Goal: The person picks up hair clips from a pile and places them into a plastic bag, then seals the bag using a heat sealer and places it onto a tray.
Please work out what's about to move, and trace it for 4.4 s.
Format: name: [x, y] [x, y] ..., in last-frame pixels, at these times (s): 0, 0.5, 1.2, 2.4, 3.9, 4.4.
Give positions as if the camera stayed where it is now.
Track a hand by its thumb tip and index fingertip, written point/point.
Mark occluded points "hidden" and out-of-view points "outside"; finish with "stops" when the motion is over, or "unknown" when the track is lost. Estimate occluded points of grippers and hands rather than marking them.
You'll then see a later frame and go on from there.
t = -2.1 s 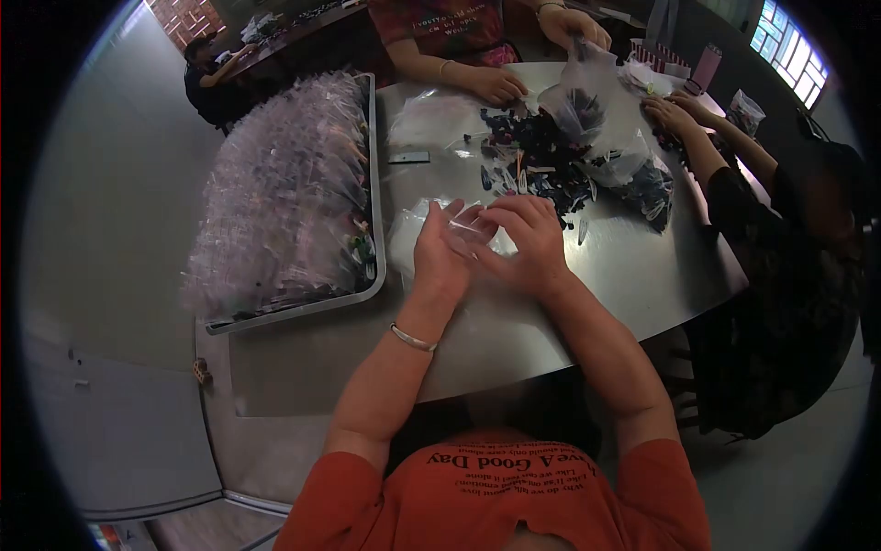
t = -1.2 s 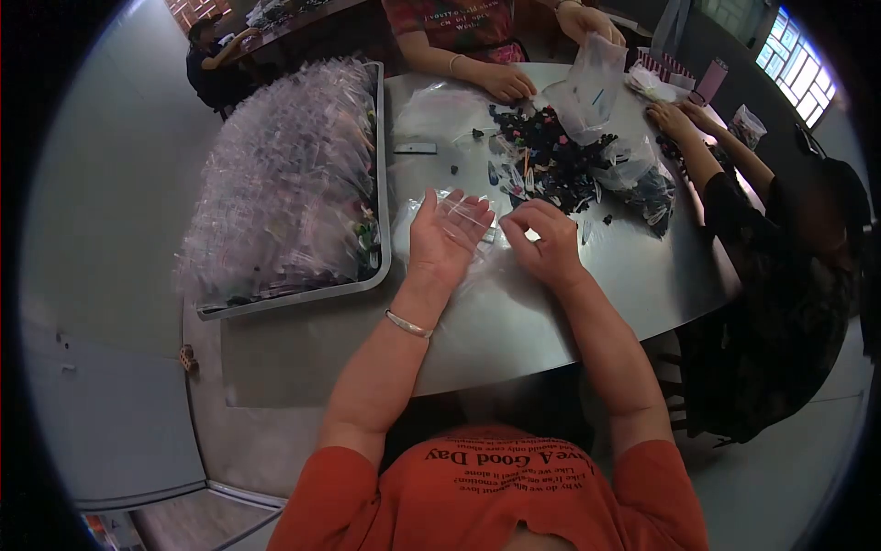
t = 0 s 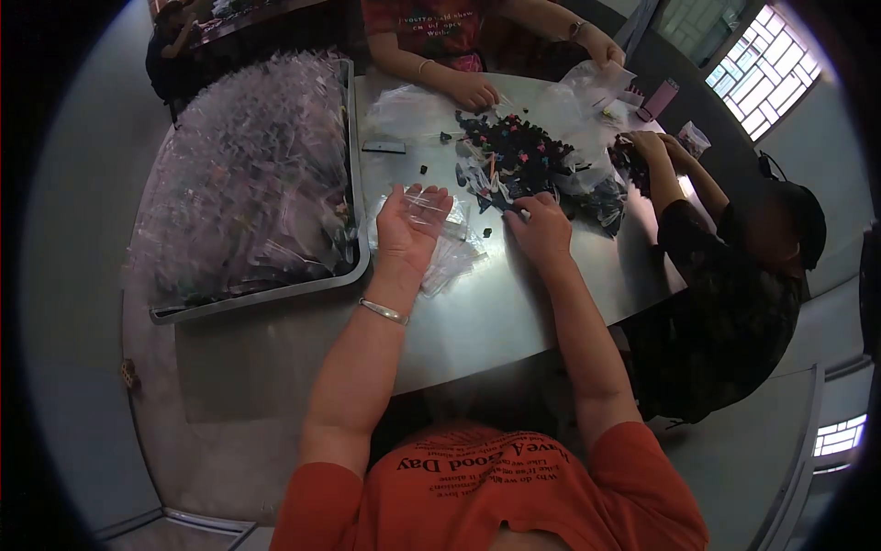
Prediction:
small clear plastic bag: [425, 211] [430, 212] [437, 220] [436, 215] [448, 220] [446, 218]
pale grey snap hair clip: [519, 211] [499, 213] [433, 220] [429, 217] hidden hidden
light snap hair clip: hidden hidden hidden [489, 176] [430, 217] [430, 217]
dark snap hair clip: hidden hidden hidden hidden [477, 238] [442, 215]
left hand: [398, 184]/[419, 186] [403, 184]/[424, 186] [402, 196]/[439, 193] [398, 193]/[431, 191] [407, 200]/[446, 196] [408, 202]/[445, 196]
right hand: [511, 214]/[519, 206] [511, 216]/[518, 212] [478, 207]/[481, 205] [493, 184]/[496, 177] [497, 244]/[501, 242] [499, 221]/[505, 218]

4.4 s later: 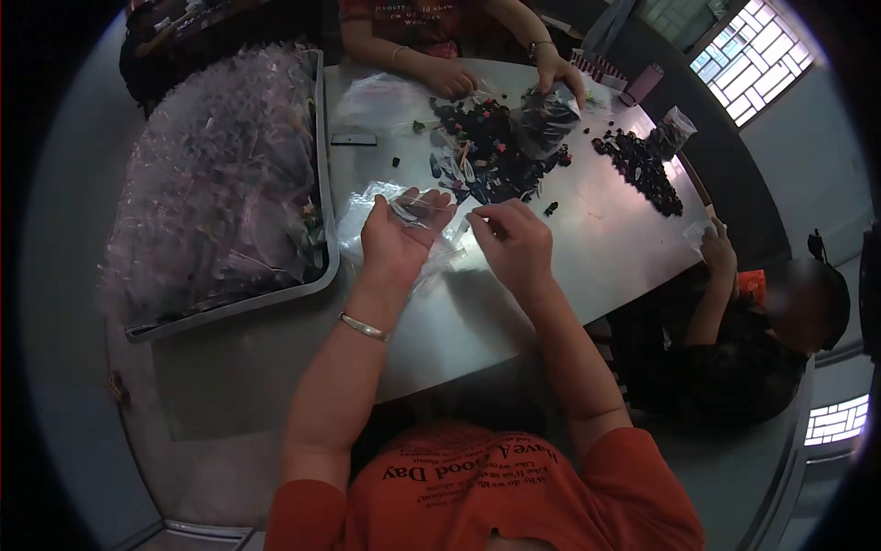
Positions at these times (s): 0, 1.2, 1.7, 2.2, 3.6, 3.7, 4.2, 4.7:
black hair clip: hidden [531, 194] [458, 217] [415, 214] hidden hidden hidden hidden
small pink hair clip: hidden hidden hidden [465, 185] hidden hidden [438, 206] hidden
right hand: [477, 216]/[483, 212] [528, 180]/[528, 173] [464, 220]/[460, 205] [517, 215]/[519, 204] [457, 188]/[456, 181] [458, 188]/[456, 181] [441, 214]/[435, 195] [485, 204]/[483, 202]

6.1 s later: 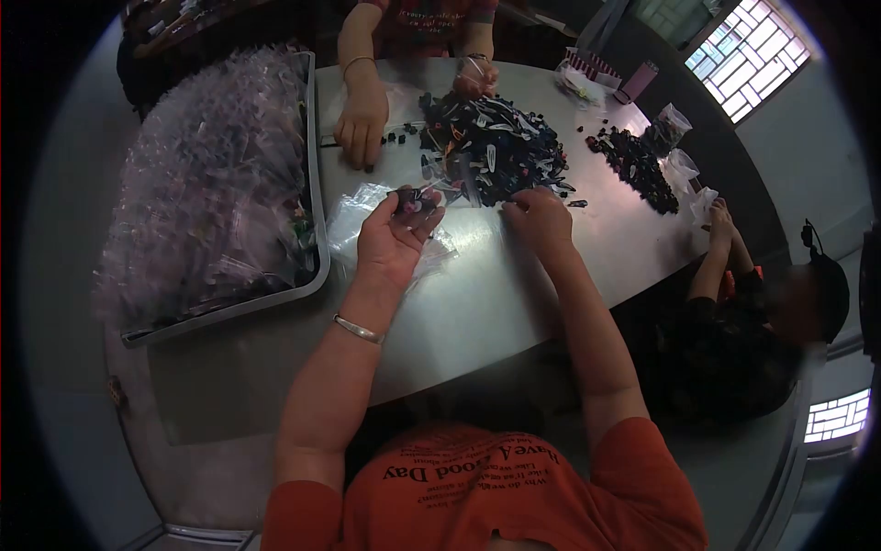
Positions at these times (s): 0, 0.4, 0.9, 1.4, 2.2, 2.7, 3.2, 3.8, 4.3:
small clear plastic bag: [434, 196] [434, 194] [442, 190] [438, 191] [303, 202] [275, 180] [281, 175] [271, 198] [267, 200]
left hand: [392, 194]/[411, 190] [390, 195]/[413, 190] [396, 191]/[426, 183] [437, 204]/[421, 163] [316, 202]/[302, 203] [274, 181]/[263, 186] [279, 186]/[269, 182] [267, 202]/[255, 194] [263, 210]/[253, 205]
right hand: [513, 205]/[517, 197] [514, 195]/[517, 190] [488, 194]/[500, 172] [469, 195]/[466, 128] [438, 217]/[434, 200] [439, 226]/[433, 213] [426, 234]/[420, 222] [314, 249]/[311, 217] [301, 260]/[290, 219]

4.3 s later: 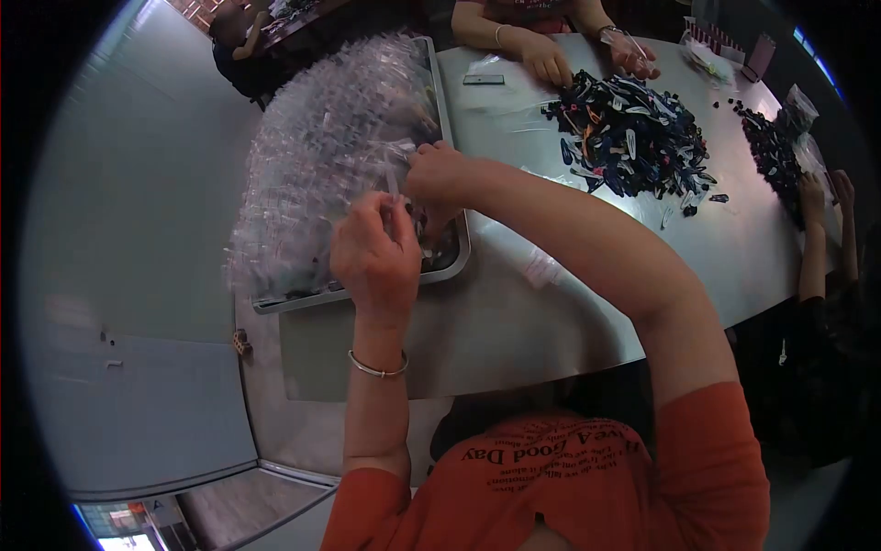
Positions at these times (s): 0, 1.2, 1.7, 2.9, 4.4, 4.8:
small clear plastic bag: [399, 193] [420, 217] [427, 218] hidden hidden hidden
left hand: [395, 202]/[384, 198] [437, 250]/[402, 205] [446, 255]/[404, 203] [523, 284]/[522, 265] [540, 194]/[538, 202] [537, 193]/[541, 197]
right hand: [439, 243]/[427, 203] [452, 231]/[447, 207] [451, 224]/[440, 200] [532, 232]/[536, 227] [583, 185]/[582, 189] [588, 179]/[582, 170]

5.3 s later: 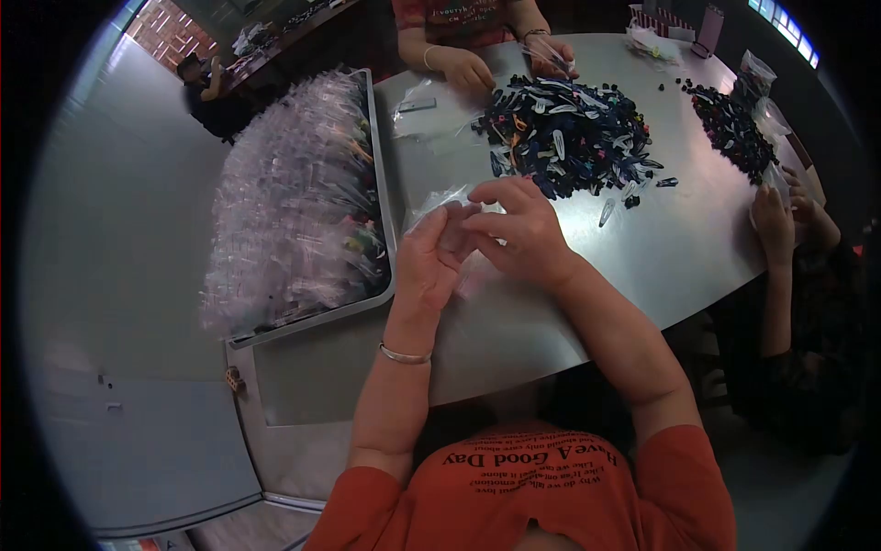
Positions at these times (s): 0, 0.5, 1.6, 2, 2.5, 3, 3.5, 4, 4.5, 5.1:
small clear plastic bag: [458, 229] [464, 231] [463, 219] [459, 231] [468, 247] [476, 238] [479, 248] stops
white snap hair clip: [607, 212] [607, 212] [607, 212] [607, 212] [607, 212] [607, 212] [603, 221] [561, 239] [478, 258] [483, 248]
left hand: [432, 206]/[456, 203] [443, 208]/[460, 211] [433, 203]/[455, 185] [436, 209]/[457, 192] [440, 210]/[461, 196] [443, 211]/[463, 210] [436, 209]/[467, 213] [429, 212]/[469, 211] [439, 218]/[484, 218] [432, 215]/[476, 216]
right hand: [485, 231]/[475, 219] [491, 196]/[493, 173] [475, 216]/[477, 182] [473, 221]/[466, 193] [470, 238]/[464, 225] [476, 242]/[468, 211] [593, 229]/[606, 223] [572, 257]/[577, 257] [506, 263]/[502, 253] [625, 185]/[646, 191]

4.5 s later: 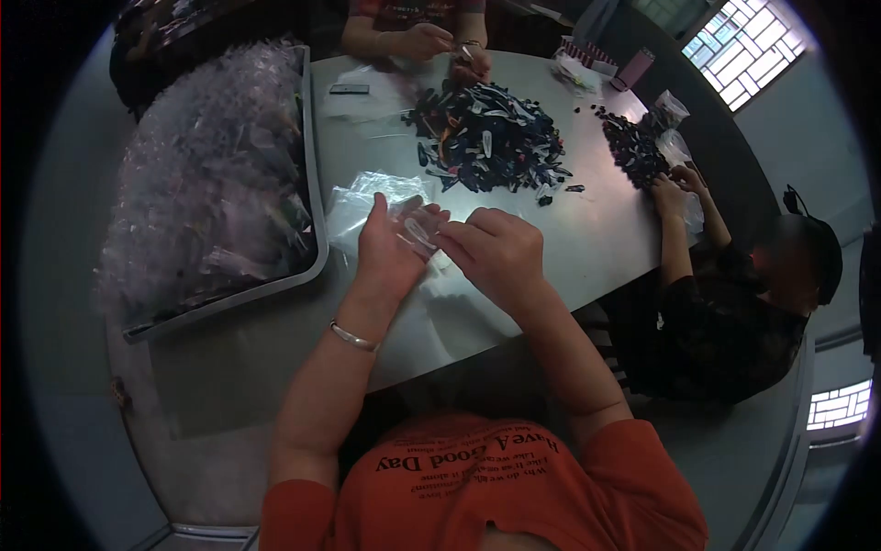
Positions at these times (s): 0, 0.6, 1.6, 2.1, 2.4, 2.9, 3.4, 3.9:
small clear plastic bag: [416, 229] [413, 226] [415, 230] [395, 221] [414, 222] [404, 218] stops
white snap hair clip: [420, 233] [413, 229] [413, 230] [385, 219] [400, 218] stops
grey snap hair clip: hidden hidden hidden hidden [550, 188] [550, 188] [486, 214] [406, 223]
left hand: [375, 194]/[421, 198] [369, 191]/[413, 196] [367, 196]/[411, 196] [351, 204]/[394, 193] [367, 198]/[415, 195] [359, 198]/[405, 192] stops
right hand: [453, 237]/[453, 226] [543, 185]/[559, 193] [445, 241]/[437, 221] [523, 216]/[527, 213] [577, 208]/[577, 203] [557, 192]/[557, 188] [512, 220]/[513, 215] [466, 227]/[475, 225]

